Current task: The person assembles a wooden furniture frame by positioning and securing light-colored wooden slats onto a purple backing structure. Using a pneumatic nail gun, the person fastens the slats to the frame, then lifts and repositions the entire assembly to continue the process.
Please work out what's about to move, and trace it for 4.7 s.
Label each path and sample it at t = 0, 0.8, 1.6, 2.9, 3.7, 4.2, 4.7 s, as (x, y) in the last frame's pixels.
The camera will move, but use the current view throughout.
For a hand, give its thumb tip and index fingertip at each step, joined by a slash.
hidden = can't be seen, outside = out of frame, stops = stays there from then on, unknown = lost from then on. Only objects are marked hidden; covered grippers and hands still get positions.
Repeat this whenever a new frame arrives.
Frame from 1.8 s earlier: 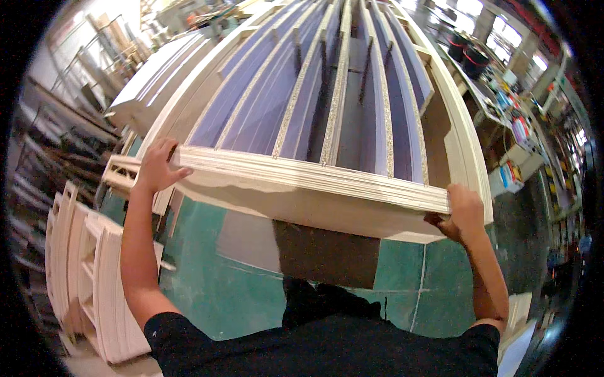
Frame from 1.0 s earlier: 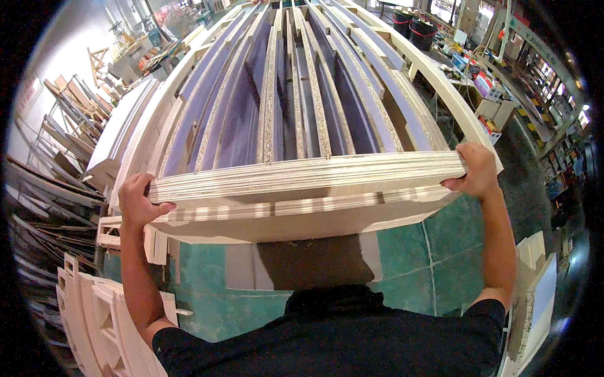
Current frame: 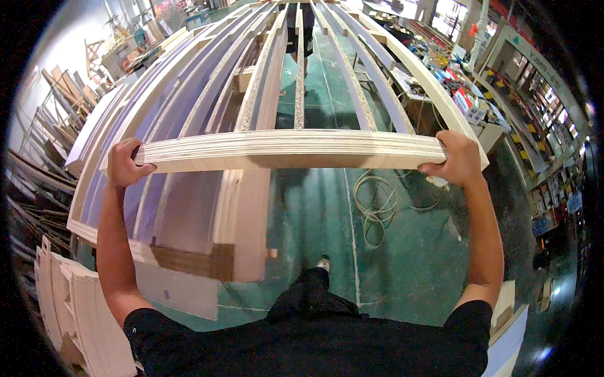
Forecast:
slatted wooden frame: (297, 71) (347, 25) (316, 7) (289, 4) (272, 7) (262, 10) (250, 16)
left hand: (153, 164)/(137, 151) (240, 82)/(226, 69) (270, 36)/(260, 29) (270, 19)/(265, 18) (257, 22)/(253, 22) (246, 24)/(243, 24) (232, 30)/(229, 30)
right hand: (422, 169)/(440, 145) (418, 87)/(429, 74) (379, 39)/(382, 31) (329, 19)/(330, 14) (303, 17)/(305, 15) (288, 19)/(290, 17) (270, 23)/(272, 21)

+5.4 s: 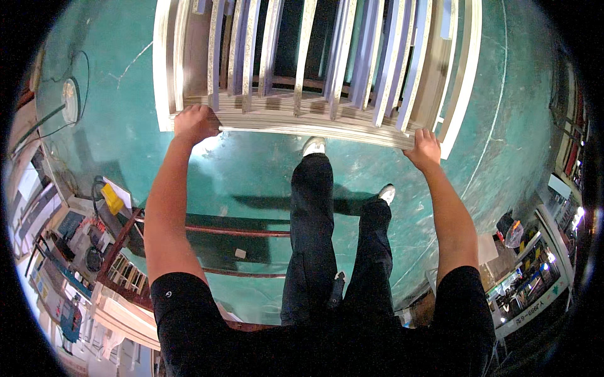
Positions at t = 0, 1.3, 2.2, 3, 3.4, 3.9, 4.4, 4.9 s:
slatted wooden frame: (316, 47) (297, 39) (314, 38) (359, 8) (370, 20) (358, 16) outside outside
left hand: (214, 133)/(204, 115) (208, 126)/(197, 109) (214, 123)/(205, 107) (172, 95)/(152, 93) (172, 97)/(156, 96) (171, 97)/(158, 95) (297, 172)/(293, 166) (366, 247)/(360, 241)
right hand: (407, 149)/(417, 136) (396, 145)/(404, 127) (400, 144)/(407, 128) (420, 127)/(438, 129) (423, 128)/(440, 131) (424, 127)/(441, 129) (365, 175)/(377, 163) (415, 243)/(415, 240)

